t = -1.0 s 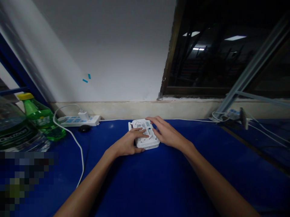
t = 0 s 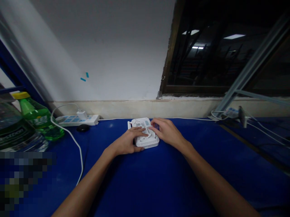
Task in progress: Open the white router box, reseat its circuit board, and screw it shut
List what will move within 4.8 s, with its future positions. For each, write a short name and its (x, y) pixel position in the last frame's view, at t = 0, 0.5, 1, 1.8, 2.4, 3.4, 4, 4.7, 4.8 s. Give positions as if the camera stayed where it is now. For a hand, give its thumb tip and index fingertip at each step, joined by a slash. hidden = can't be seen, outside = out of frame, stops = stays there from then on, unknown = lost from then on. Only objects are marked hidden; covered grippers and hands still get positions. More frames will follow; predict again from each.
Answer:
right hand: (151, 128)/(151, 127) (150, 128)/(152, 128) (151, 127)/(150, 126) (153, 129)/(146, 114) (153, 130)/(146, 117) (152, 128)/(148, 124) (153, 128)/(147, 122) (155, 129)/(147, 120) (154, 130)/(148, 119)

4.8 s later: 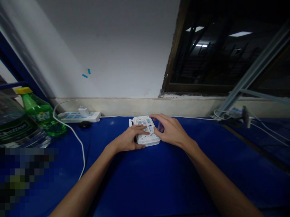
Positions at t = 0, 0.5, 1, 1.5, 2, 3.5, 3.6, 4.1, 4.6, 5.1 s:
white router box: (145, 131) (145, 131) (145, 130) (144, 130) (147, 139) (146, 137) stops
small purple-handled screwdriver: (159, 127) (166, 121) (177, 118) (179, 120) (173, 122) (161, 129) (164, 130) (164, 131) (161, 130) (164, 132)
left hand: (144, 148)/(150, 134) (148, 149)/(151, 134) (163, 133)/(161, 135) (162, 136)/(157, 124) (150, 156)/(152, 130) (150, 153)/(151, 129) stops
right hand: (156, 128)/(150, 117) (162, 126)/(159, 110) (171, 122)/(171, 107) (174, 123)/(174, 110) (168, 126)/(169, 115) (158, 130)/(150, 125) (160, 131)/(150, 123) (160, 131)/(151, 123) (158, 130)/(151, 124) (161, 132)/(150, 120)

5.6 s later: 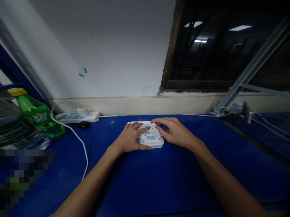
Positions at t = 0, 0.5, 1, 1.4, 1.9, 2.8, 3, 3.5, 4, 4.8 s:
right hand: (159, 128)/(150, 123) (158, 129)/(150, 122) (158, 130)/(152, 125) (159, 129)/(150, 122) (160, 130)/(151, 124) (160, 132)/(153, 123) (158, 133)/(155, 124) (159, 129)/(161, 124) (156, 130)/(159, 127) (157, 129)/(161, 123)

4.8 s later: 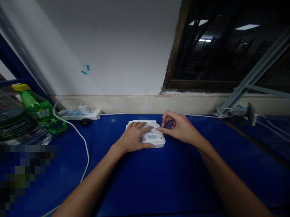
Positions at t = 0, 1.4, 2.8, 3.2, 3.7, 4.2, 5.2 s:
white router box: (145, 134) (145, 134) (139, 132) stops
small purple-handled screwdriver: (168, 127) (163, 127) (179, 117) (179, 117) (180, 117) (180, 116) (183, 116)
left hand: (155, 149)/(153, 127) (154, 148)/(153, 127) (161, 129)/(161, 132) (162, 130)/(165, 132) (156, 130)/(164, 131) (157, 138)/(160, 137) (159, 128)/(165, 129)
right hand: (158, 128)/(163, 122) (160, 134)/(156, 122) (173, 121)/(176, 113) (175, 122)/(177, 113) (175, 122)/(177, 113) (175, 121)/(177, 113) (177, 121)/(180, 113)

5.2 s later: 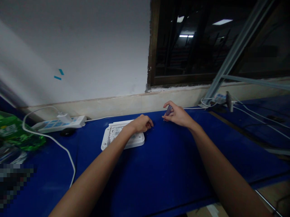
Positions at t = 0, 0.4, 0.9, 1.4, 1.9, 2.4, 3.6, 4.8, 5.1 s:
white router box: (123, 134) (123, 134) (123, 134) (123, 134) (123, 134) (122, 135) (123, 140) stops
small purple-handled screwdriver: (168, 112) (167, 112) (168, 112) (168, 111) (166, 111) (157, 112) (143, 121) stops
left hand: (147, 127)/(153, 127) (146, 132)/(152, 133) (150, 130)/(154, 131) (151, 129)/(155, 130) (150, 125)/(151, 124) (136, 146)/(133, 122) (134, 158)/(137, 129) (133, 133)/(135, 129) (133, 131)/(133, 129)
right hand: (163, 117)/(165, 109) (162, 117)/(164, 109) (163, 118)/(164, 109) (163, 117)/(165, 109) (160, 117)/(163, 107) (151, 117)/(156, 105) (139, 124)/(136, 121) (140, 122)/(131, 118) (139, 123)/(130, 118)

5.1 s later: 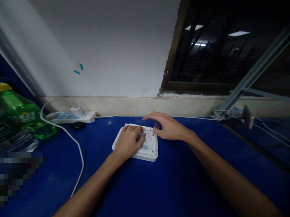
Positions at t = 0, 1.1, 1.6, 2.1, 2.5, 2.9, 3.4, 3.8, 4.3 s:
small purple-handled screwdriver: (156, 126) (156, 124) (157, 125) (157, 125) (157, 125) (155, 126) (158, 120) (157, 121) (160, 119)
right hand: (153, 127)/(144, 121) (151, 124)/(146, 124) (154, 126)/(144, 120) (150, 124)/(147, 125) (153, 125)/(145, 123) (152, 130)/(143, 120) (157, 127)/(146, 107) (156, 128)/(145, 113) (158, 124)/(149, 108)

